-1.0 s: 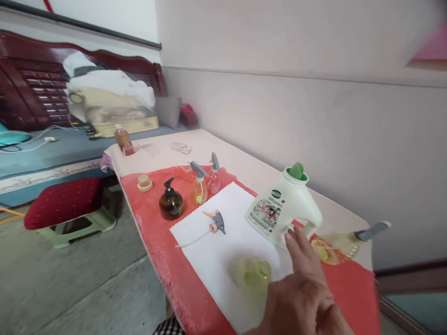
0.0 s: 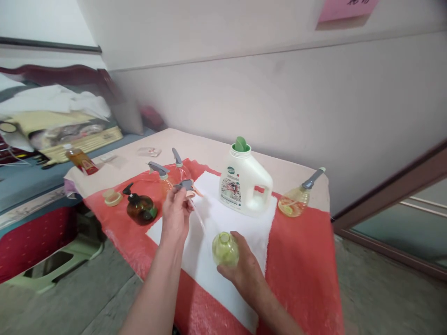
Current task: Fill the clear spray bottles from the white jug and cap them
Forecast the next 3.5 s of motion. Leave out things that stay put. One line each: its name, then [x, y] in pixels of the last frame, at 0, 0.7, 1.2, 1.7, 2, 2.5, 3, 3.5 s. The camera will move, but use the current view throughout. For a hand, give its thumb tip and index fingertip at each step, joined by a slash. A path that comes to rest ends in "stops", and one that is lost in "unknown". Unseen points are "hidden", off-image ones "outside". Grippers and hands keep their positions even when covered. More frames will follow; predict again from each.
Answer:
clear yellow-green spray bottle body: [225, 250] [228, 253] [230, 253] [243, 241] [260, 237] [262, 236] [263, 237] [262, 256]
grey trigger spray head with tube: [184, 188] [173, 188] [169, 189] [211, 194] [223, 196] [214, 196] [226, 197] [232, 200]
left hand: [187, 188]/[184, 190] [177, 193]/[169, 191] [173, 193]/[166, 193] [217, 202]/[205, 190] [228, 205]/[219, 191] [225, 205]/[211, 190] [233, 207]/[225, 194] [233, 208]/[235, 205]
right hand: [224, 265]/[232, 233] [230, 269]/[232, 234] [232, 271]/[233, 236] [235, 255]/[250, 226] [246, 250]/[261, 226] [246, 249]/[261, 223] [247, 249]/[262, 224] [264, 238]/[243, 236]

